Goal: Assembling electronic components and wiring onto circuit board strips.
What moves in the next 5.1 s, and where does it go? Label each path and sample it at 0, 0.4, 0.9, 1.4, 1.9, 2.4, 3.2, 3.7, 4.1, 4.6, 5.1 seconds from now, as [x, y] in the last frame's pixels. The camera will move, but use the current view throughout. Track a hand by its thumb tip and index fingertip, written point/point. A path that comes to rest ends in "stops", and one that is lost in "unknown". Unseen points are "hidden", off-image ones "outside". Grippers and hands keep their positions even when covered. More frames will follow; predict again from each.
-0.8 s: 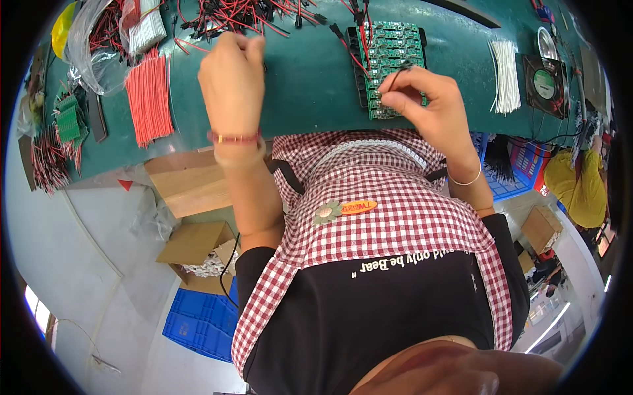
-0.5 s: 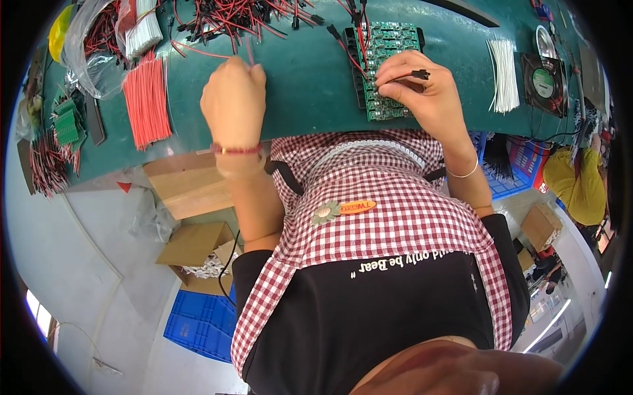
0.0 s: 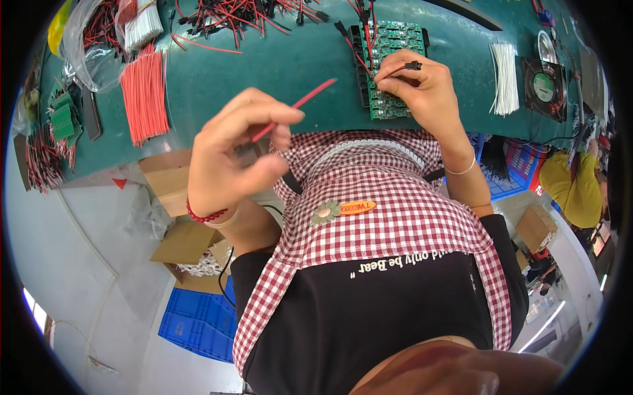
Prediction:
red and black wire with black connector: [394, 71] [393, 71] [375, 72] [354, 65] stops
red and black wire with black connector: [295, 107] [303, 103] [339, 84] [395, 91] [398, 77] [395, 80] [395, 81] [358, 84] stops
red and black wire with black connector: hidden hidden hidden hidden [245, 41] [243, 67] [300, 69] [357, 96] [396, 130] [399, 94] [403, 95]
red and black wire with black connector: hidden hidden hidden hidden hidden hidden [268, 37] [268, 37] [268, 37] [280, 43] [289, 84]
left hand: [283, 138]/[290, 118] [312, 106]/[318, 98] [348, 88]/[349, 80] [284, 35]/[272, 32] [255, 58]/[247, 73] [247, 76]/[262, 75] [311, 78]/[308, 82] [362, 126]/[354, 129] [378, 152]/[372, 162] [269, 41]/[271, 34] [254, 75]/[250, 76]
right hand: [382, 82]/[381, 78] [381, 81]/[381, 77] [381, 82]/[388, 75] [383, 121]/[380, 117] [384, 90]/[385, 86] [383, 90]/[386, 86] [380, 93]/[390, 91] [387, 105]/[393, 95] [380, 151]/[378, 142] [390, 105]/[393, 101] [399, 105]/[404, 103]

